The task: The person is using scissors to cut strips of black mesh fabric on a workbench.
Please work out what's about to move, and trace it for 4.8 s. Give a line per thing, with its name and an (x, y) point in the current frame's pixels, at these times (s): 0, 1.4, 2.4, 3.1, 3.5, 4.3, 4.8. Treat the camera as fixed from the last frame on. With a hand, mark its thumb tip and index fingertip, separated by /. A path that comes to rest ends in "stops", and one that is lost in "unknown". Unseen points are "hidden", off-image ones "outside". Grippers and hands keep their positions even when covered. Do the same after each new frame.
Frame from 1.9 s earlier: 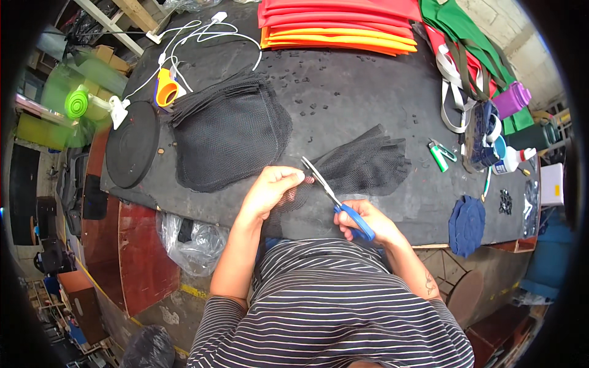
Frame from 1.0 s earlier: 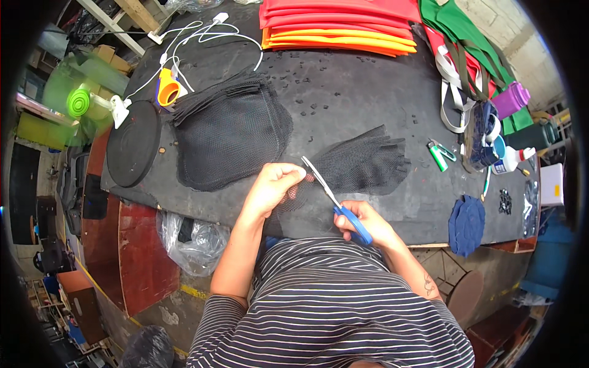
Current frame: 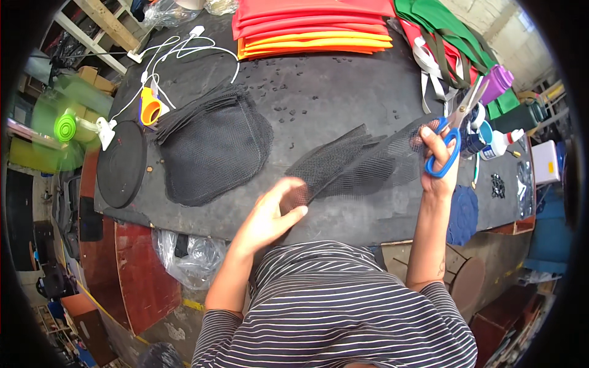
blue-handled scissors: (454, 126) (337, 222) (325, 215) (336, 198) (422, 120) (445, 120) (405, 156)
chain of black mesh pieces: (348, 169) (326, 175) (326, 173) (325, 173) (335, 170) stops
left hand: (305, 210)/(303, 187) (290, 179)/(294, 184) (288, 181)/(293, 185) (297, 181)/(299, 183) (313, 205)/(310, 198) (311, 198)/(323, 192) (293, 198)/(308, 188)
right hand: (424, 132)/(431, 126) (335, 238)/(338, 240) (322, 232)/(326, 233) (325, 219)/(333, 217) (390, 134)/(398, 121) (421, 134)/(423, 117) (390, 157)/(400, 151)

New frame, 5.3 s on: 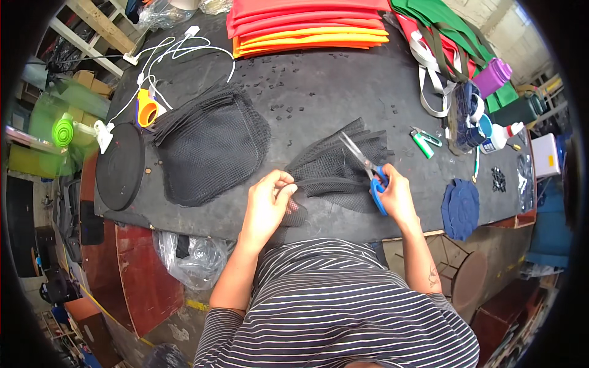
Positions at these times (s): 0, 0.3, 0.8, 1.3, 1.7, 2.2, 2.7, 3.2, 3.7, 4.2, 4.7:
blue-handled scissors: (371, 175) (385, 137) (341, 222) (335, 214) (327, 210) (327, 210) (330, 212) (417, 175) stops
chain of black mesh pieces: (333, 171) (332, 167) (329, 167) (328, 170) (327, 170) (325, 168) (327, 168) (344, 161) stops
small green thread snips: (428, 137) (428, 137) (428, 137) (428, 137) (428, 137) (428, 137) (428, 137) (428, 137) (428, 137) (431, 135) (372, 159)
left hand: (294, 187)/(291, 182) (295, 181)/(293, 186) (293, 178)/(295, 182) (295, 181)/(298, 184) (294, 181)/(298, 185) (290, 181)/(294, 186) (296, 183)/(298, 188) (313, 169)/(311, 168) (346, 154)/(347, 149) stops
right hand: (377, 183)/(382, 177) (380, 153)/(395, 144) (341, 239)/(342, 238) (336, 227)/(341, 236) (329, 222)/(334, 230) (327, 227)/(333, 231) (330, 232)/(335, 234) (408, 186)/(424, 187) (424, 177)/(435, 180) (436, 145)/(438, 140) (372, 169)/(377, 157)

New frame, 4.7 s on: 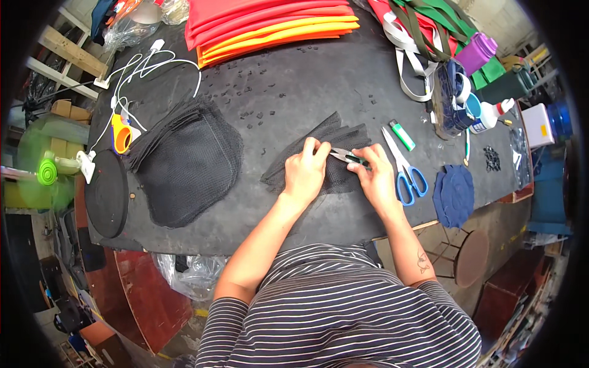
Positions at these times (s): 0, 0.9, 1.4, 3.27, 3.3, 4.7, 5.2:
chain of black mesh pieces: (326, 161) (318, 163) (315, 164) (317, 161) (317, 161) (304, 175) (317, 175)
small green thread snips: (351, 158) (354, 145) (363, 149) (369, 169) (376, 166) (417, 167) (417, 167)
left hand: (323, 155)/(326, 148) (309, 235)/(307, 230) (291, 192)/(295, 184) (324, 180)/(323, 175) (324, 179)/(322, 175) (291, 180)/(288, 181) (259, 222)/(259, 211)
right hand: (353, 167)/(358, 154) (362, 154)/(362, 139) (367, 151)/(367, 143) (373, 178)/(378, 167) (378, 173)/(384, 161) (304, 178)/(308, 173) (385, 112)/(388, 105)

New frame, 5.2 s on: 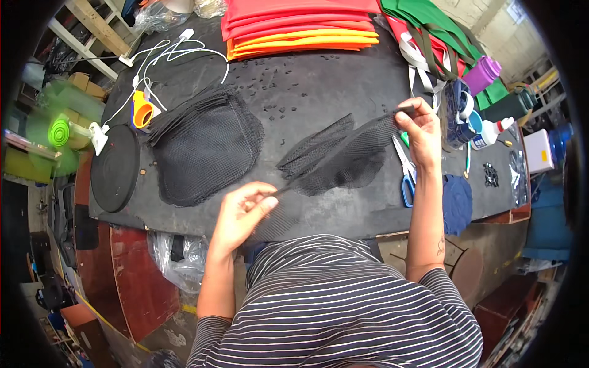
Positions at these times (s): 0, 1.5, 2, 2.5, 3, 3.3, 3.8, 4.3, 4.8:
blue-handled scissors: (406, 171) (337, 214) (327, 203) (328, 204) (351, 158) (431, 100) (358, 178) (334, 207) (329, 205)
chain of black mesh pieces: (335, 162) (322, 164) (322, 164) (321, 164) (324, 164) (336, 164) (319, 165) stops
left hand: (276, 202)/(276, 192) (286, 173)/(292, 177) (286, 173)/(295, 179) (287, 176)/(296, 179) (324, 185)/(317, 170) (305, 203)/(303, 197) (292, 172)/(295, 176) stops
right hand: (398, 115)/(401, 109) (345, 232)/(340, 235) (333, 220)/(330, 225) (326, 221)/(333, 225) (329, 185)/(337, 171) (407, 117)/(413, 105) (355, 199)/(356, 200) (334, 220)/(336, 228) (326, 222)/(333, 226)

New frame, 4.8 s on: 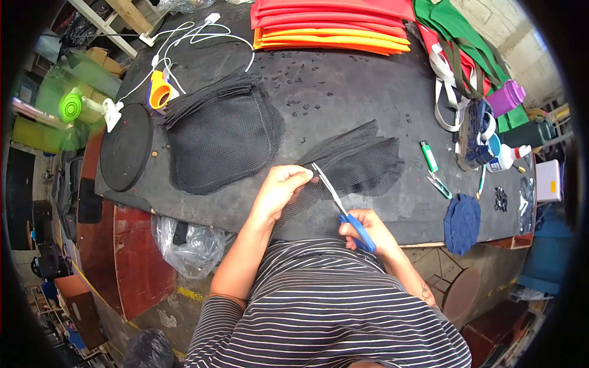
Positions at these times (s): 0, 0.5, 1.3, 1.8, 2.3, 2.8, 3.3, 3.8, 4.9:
blue-handled scissors: (343, 211) (342, 211) (363, 179) (461, 124) (356, 219) (343, 209) (344, 208) (341, 211) (426, 140)
chain of black mesh pieces: (342, 168) (342, 168) (347, 170) (354, 173) (342, 169) stops
left hand: (310, 174)/(316, 180) (310, 172)/(316, 178) (337, 180)/(330, 168) (312, 193)/(312, 198) (308, 173)/(311, 177) (309, 176)/(315, 178) (308, 176)/(314, 177) (308, 176)/(314, 181) (303, 181)/(305, 186)
right hand: (338, 227)/(344, 231) (338, 229)/(342, 230) (340, 199)/(348, 193) (436, 129)/(441, 126) (360, 233)/(355, 241) (342, 221)/(341, 230) (337, 224)/(341, 230) (337, 227)/(340, 230) (412, 140)/(420, 144)

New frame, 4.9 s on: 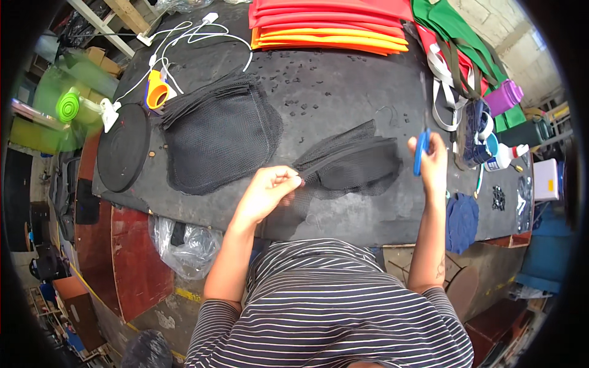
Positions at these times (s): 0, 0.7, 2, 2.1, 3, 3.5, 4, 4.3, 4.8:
blue-handled scissors: (424, 140) (341, 212) (336, 211) (336, 212) (445, 133) (406, 162) (344, 216) (338, 211) (337, 212)
right hand: (410, 140)/(419, 143) (341, 225)/(340, 233) (332, 226)/(334, 230) (331, 228)/(335, 232) (423, 143)/(428, 133) (391, 170)/(397, 171) (342, 231)/(342, 238) (336, 223)/(341, 232) (335, 227)/(339, 233)

